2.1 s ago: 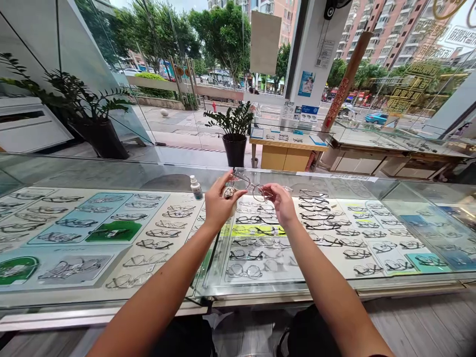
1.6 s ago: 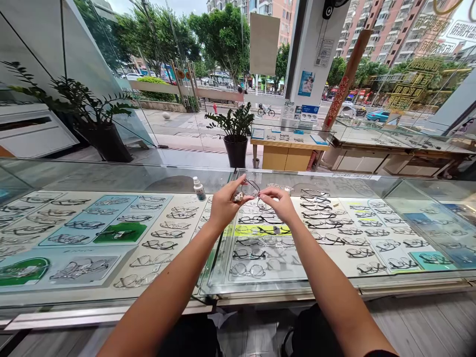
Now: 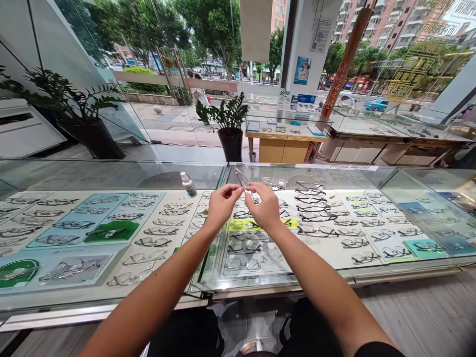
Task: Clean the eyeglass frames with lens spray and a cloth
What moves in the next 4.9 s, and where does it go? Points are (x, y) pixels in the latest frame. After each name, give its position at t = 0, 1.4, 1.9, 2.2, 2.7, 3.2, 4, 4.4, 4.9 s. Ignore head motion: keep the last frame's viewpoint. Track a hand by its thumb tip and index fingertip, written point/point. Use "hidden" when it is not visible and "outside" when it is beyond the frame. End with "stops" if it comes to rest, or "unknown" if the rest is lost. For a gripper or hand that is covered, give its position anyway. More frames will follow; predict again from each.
thin wire-rimmed eyeglasses: (243, 184) (274, 185) (276, 185) (276, 185) (275, 181) stops
black round-rimmed eyeglasses: hidden hidden hidden hidden hidden (263, 169) (246, 186) stops
left hand: (246, 189)/(243, 190) (269, 191)/(269, 192) (269, 192)/(268, 193) (268, 192)/(268, 192) (269, 186)/(269, 187) (267, 168)/(261, 172) (247, 191)/(246, 190) stops
right hand: (247, 194)/(244, 192) (232, 210)/(245, 224) (231, 210)/(245, 223) (231, 209)/(246, 222) (230, 210)/(246, 221) (240, 201)/(248, 218) (249, 192)/(251, 194) (251, 191)/(251, 194) (268, 181)/(267, 176)

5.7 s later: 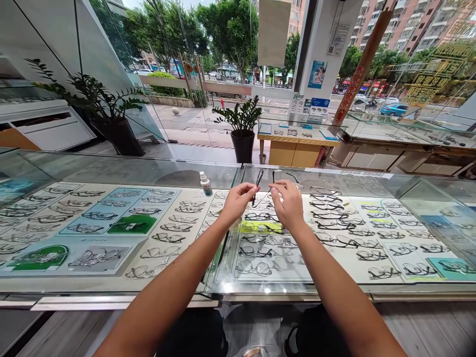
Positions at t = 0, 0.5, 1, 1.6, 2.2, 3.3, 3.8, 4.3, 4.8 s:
black round-rimmed eyeglasses: (258, 186) (260, 189) (251, 182) (260, 187) (267, 191) (273, 185) (262, 197) (267, 192) (272, 189)
small lens spray bottle: (206, 184) (206, 184) (206, 184) (206, 184) (206, 184) (229, 183) (246, 190) stops
left hand: (259, 188)/(260, 191) (261, 190)/(261, 194) (253, 182)/(253, 185) (261, 189)/(259, 192) (264, 192)/(268, 195) (230, 172)/(234, 180) (250, 185)/(250, 196) (255, 188)/(251, 198) (256, 189)/(252, 197)
right hand: (274, 189)/(269, 187) (274, 189)/(271, 191) (275, 189)/(273, 192) (262, 198)/(261, 187) (265, 195)/(262, 197) (272, 192)/(267, 195) (262, 197)/(255, 206) (268, 191)/(260, 198) (273, 188)/(263, 193)

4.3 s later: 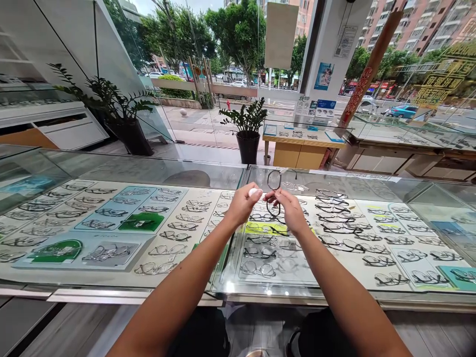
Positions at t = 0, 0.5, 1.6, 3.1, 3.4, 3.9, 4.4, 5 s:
black round-rimmed eyeglasses: (274, 193) (278, 191) (280, 189) (267, 199) (268, 199) (263, 202) (265, 199) (267, 198)
small lens spray bottle: (253, 193) (254, 192) hidden (218, 185) stops
beige cleaning cloth: (235, 213) (235, 213) (235, 213) (262, 189) (273, 188) (273, 193) (273, 189) (275, 186)
left hand: (262, 190)/(257, 199) (262, 190)/(258, 198) (236, 179)/(233, 172) (263, 186)/(261, 188) (266, 189)/(265, 195) (264, 185)/(262, 192) (269, 192)/(264, 191) (267, 192)/(265, 187)
right hand: (275, 193)/(267, 199) (279, 190)/(270, 194) (282, 189)/(272, 192) (267, 198)/(257, 208) (265, 200)/(255, 211) (263, 202)/(254, 214) (267, 199)/(261, 210) (268, 198)/(264, 210)

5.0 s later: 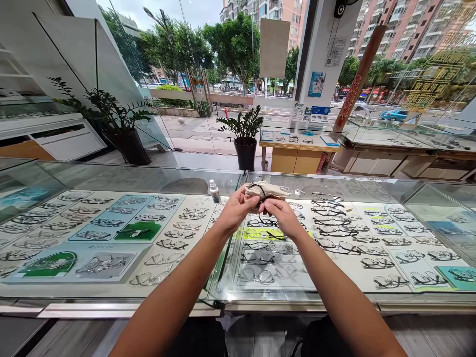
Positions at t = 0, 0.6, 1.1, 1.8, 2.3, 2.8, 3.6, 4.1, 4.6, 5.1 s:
black round-rimmed eyeglasses: (262, 203) (263, 203) (263, 203) (263, 203) (276, 192) (270, 195) (274, 193) stops
beige cleaning cloth: (266, 191) (265, 192) (265, 194) (262, 194) (264, 209) (264, 215) (268, 210) (266, 219) (266, 215) (270, 213)
left hand: (262, 197)/(260, 192) (263, 198)/(261, 194) (255, 188)/(258, 199) (252, 186)/(257, 194) (264, 196)/(261, 208) (272, 205)/(269, 213) (271, 200)/(276, 205) (264, 196)/(266, 201) (271, 202)/(271, 198) (266, 197)/(268, 199)
right hand: (263, 203)/(259, 214) (264, 204)/(260, 214) (263, 204)/(258, 214) (264, 202)/(257, 211) (279, 192)/(270, 195) (270, 197)/(262, 197) (275, 193)/(266, 192) (264, 201)/(257, 194) (271, 196)/(262, 191) (270, 197)/(262, 191)

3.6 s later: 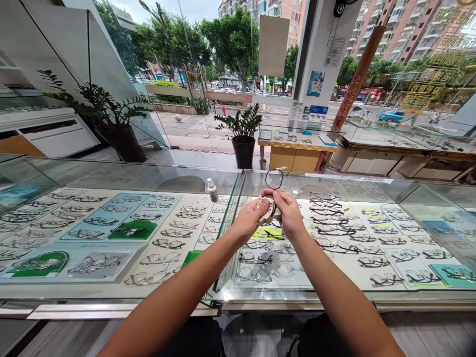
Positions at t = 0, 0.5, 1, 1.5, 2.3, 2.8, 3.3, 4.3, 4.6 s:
beige cleaning cloth: (267, 209) (265, 218) (265, 215) (268, 213) (262, 208) (265, 212) (264, 213) (245, 200) (244, 205)
left hand: (270, 199)/(274, 204) (262, 195)/(264, 200) (269, 201)/(269, 197) (265, 196)/(267, 198) (268, 202)/(266, 194) (268, 202)/(271, 195) (264, 196)/(269, 194) (237, 179)/(246, 185) (243, 186)/(252, 195)
right hand: (273, 192)/(265, 191) (262, 201)/(255, 193) (270, 196)/(260, 190) (269, 196)/(261, 190) (268, 198)/(259, 190) (271, 194)/(264, 192) (267, 196)/(261, 194) (278, 190)/(272, 189) (278, 191)/(274, 196)

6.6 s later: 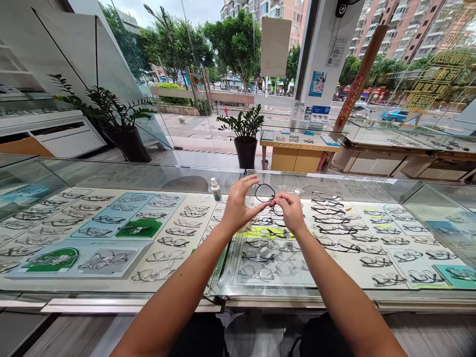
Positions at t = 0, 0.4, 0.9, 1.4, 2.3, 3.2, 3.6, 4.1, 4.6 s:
black round-rimmed eyeglasses: (271, 200) (272, 201) (272, 201) (265, 188) (260, 184) (263, 186) (265, 173) (281, 138) (282, 142)
left hand: (268, 203)/(261, 181) (268, 203)/(260, 182) (268, 203)/(261, 182) (261, 192)/(246, 175) (257, 190)/(238, 175) (259, 191)/(245, 182) (261, 179)/(241, 168) (273, 152)/(252, 141) (276, 154)/(248, 136)
right hand: (276, 199)/(273, 208) (276, 199)/(273, 208) (276, 199)/(273, 208) (286, 191)/(286, 187) (284, 186)/(280, 188) (286, 185)/(282, 187) (292, 170)/(287, 171) (321, 136)/(315, 139) (316, 141)/(310, 143)

